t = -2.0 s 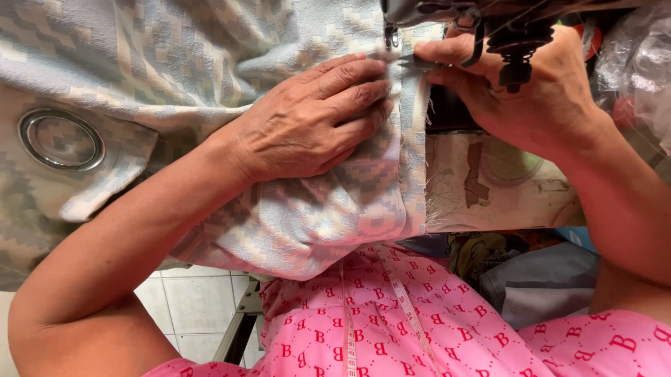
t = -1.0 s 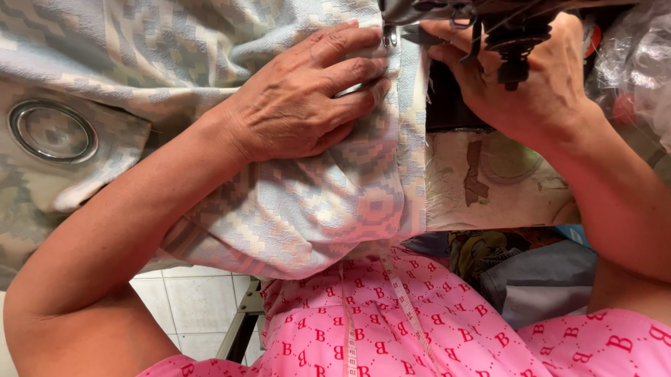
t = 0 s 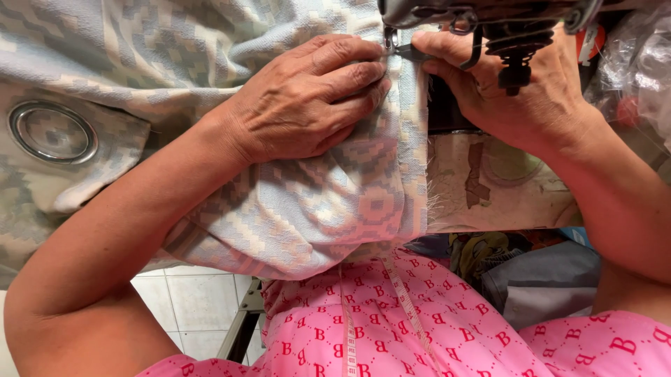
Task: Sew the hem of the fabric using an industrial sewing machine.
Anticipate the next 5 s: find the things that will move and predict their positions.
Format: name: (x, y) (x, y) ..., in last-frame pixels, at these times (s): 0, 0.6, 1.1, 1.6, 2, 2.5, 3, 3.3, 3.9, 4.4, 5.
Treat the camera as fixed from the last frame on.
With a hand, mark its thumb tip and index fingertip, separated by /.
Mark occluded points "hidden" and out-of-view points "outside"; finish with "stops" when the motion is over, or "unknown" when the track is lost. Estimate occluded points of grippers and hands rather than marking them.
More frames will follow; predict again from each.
pale blue and beige patterned curtain fabric: (218, 110) (214, 107) (213, 105) (212, 107) (212, 104) (225, 107) (218, 110) (217, 110) (203, 115) (199, 115) (191, 117)
dark thread snips with blue handle: (432, 55) (436, 52) (428, 64) (433, 58) (459, 63) (439, 178) (453, 187) (453, 189) (416, 56) (420, 49) (414, 53)
left hand: (366, 102)/(379, 92) (362, 91)/(379, 79) (361, 94)/(374, 86) (362, 86)/(377, 77) (367, 77)/(367, 74) (356, 70)/(352, 75) (371, 82)/(357, 91) (373, 82)/(348, 96) (371, 99)/(366, 96) (369, 103)/(367, 92) (361, 106)/(370, 92)
right hand: (426, 55)/(424, 34) (435, 51)/(427, 37) (425, 59)/(418, 47) (426, 55)/(421, 42) (451, 70)/(440, 46) (443, 188)/(432, 176) (452, 203)/(465, 191) (456, 208)/(439, 196) (408, 58)/(407, 36) (415, 49)/(411, 30) (410, 52)/(404, 38)

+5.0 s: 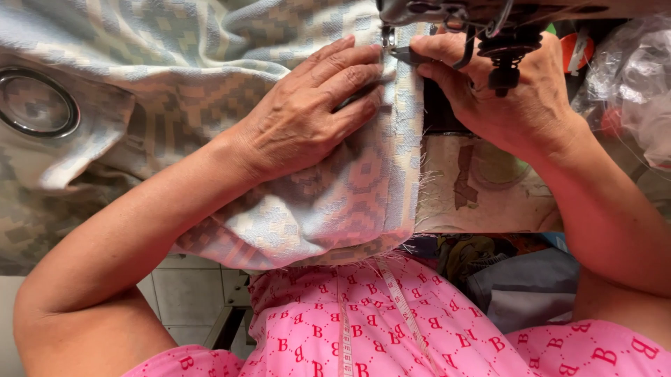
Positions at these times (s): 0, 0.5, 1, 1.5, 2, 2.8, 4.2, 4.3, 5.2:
pale blue and beige patterned curtain fabric: (206, 109) (207, 113) (208, 113) (208, 113) (207, 112) (208, 107) (220, 112) (220, 111) (206, 111)
dark thread snips with blue handle: (428, 58) (436, 56) (427, 66) (430, 60) (427, 65) hidden (442, 120) (447, 95) hidden
left hand: (376, 106)/(384, 93) (379, 100)/(380, 95) (382, 98)/(378, 92) (382, 90)/(383, 85) (379, 83)/(377, 77) (363, 64)/(367, 62) (381, 112)/(377, 101) (382, 111)/(376, 105) (379, 106)/(381, 93)
right hand: (423, 56)/(420, 42) (433, 59)/(430, 38) (426, 62)/(425, 50) (426, 58)/(424, 43) (423, 62)/(422, 49) (465, 51)/(526, 81) (434, 136)/(410, 139) (467, 79)/(446, 84) (543, 40)/(530, 57)

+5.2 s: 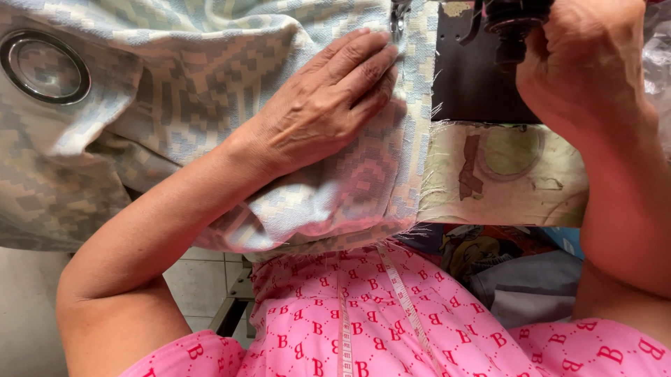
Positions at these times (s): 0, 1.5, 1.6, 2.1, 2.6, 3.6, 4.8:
dark thread snips with blue handle: hidden (447, 42) (453, 46) (440, 61) (435, 56) (438, 50) (439, 49)
left hand: (389, 89)/(391, 75) (391, 83)/(392, 73) (394, 83)/(392, 74) (393, 84)/(384, 81) (391, 83)/(387, 77) (386, 75)/(392, 68) (386, 69)/(393, 56)
right hand: (559, 24)/(545, 42) (438, 43)/(438, 24) (445, 51)/(445, 30) (434, 62)/(427, 46) (434, 53)/(426, 40) (435, 45)/(432, 35) (436, 48)/(432, 35)

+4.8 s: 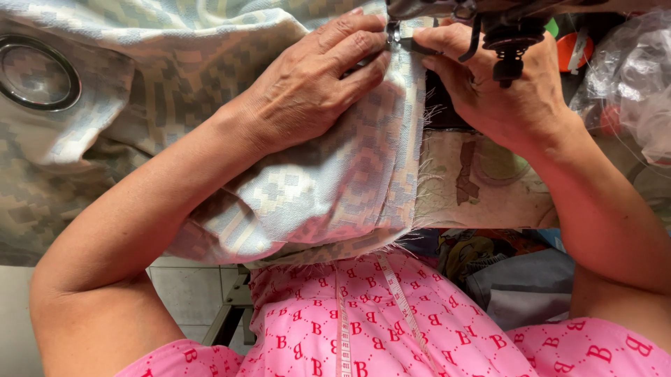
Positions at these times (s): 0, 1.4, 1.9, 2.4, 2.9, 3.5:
dark thread snips with blue handle: (433, 49) (432, 54) (432, 55) (433, 49) (429, 63) (427, 56)
left hand: (381, 68)/(388, 56) (383, 72)/(382, 65) (382, 72)/(382, 67) (383, 68)/(387, 59) (381, 74)/(385, 65) (382, 80)/(379, 75)

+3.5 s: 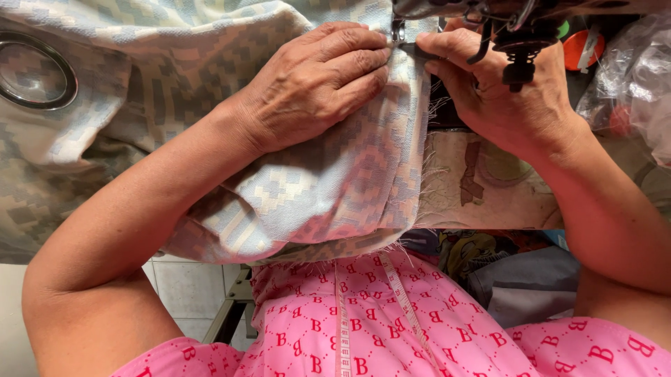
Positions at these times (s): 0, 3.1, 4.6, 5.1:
pale blue and beige patterned curtain fabric: (203, 84) (216, 83) (207, 117) (202, 127)
left hand: (385, 78)/(383, 73) (334, 30)/(363, 41) (390, 149)/(384, 79) (390, 154)/(389, 98)
right hand: (435, 52)/(429, 39) (376, 190)/(373, 177) (447, 256)/(438, 240) (530, 3)/(533, 33)

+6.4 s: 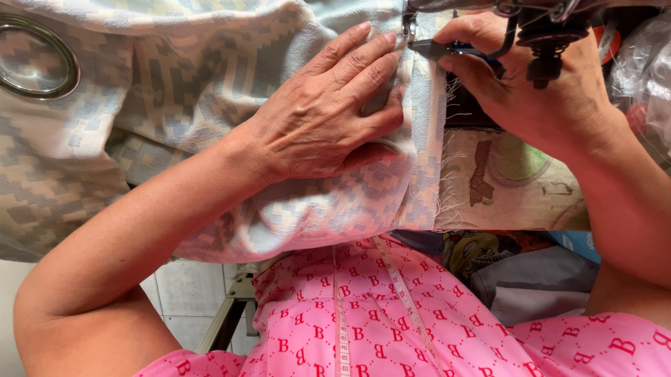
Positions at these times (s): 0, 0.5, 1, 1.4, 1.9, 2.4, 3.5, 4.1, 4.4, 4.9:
pale blue and beige patterned curtain fabric: (212, 118) (210, 118) (207, 118) (205, 116) (205, 117) (206, 114) (234, 116) (225, 114) (223, 113) (212, 115)
dark thread snips with blue handle: (453, 49) (454, 42) (449, 61) (453, 51) (449, 59) (459, 52) (470, 75) (465, 75) (468, 71) (455, 60)
left hand: (405, 147)/(398, 100) (400, 144)/(399, 91) (402, 146)/(400, 87) (402, 140)/(399, 77) (404, 132)/(402, 69) (402, 121)/(393, 70) (395, 85)/(389, 82) (404, 82)/(379, 94) (407, 112)/(405, 83) (400, 98)/(403, 89)
right hand: (446, 49)/(445, 36) (448, 45)/(449, 29) (439, 61)/(438, 44) (444, 47)/(444, 39) (445, 57)/(444, 45) (448, 45)/(451, 39) (462, 81)/(458, 58) (462, 82)/(459, 62) (459, 78)/(462, 58) (446, 62)/(452, 45)

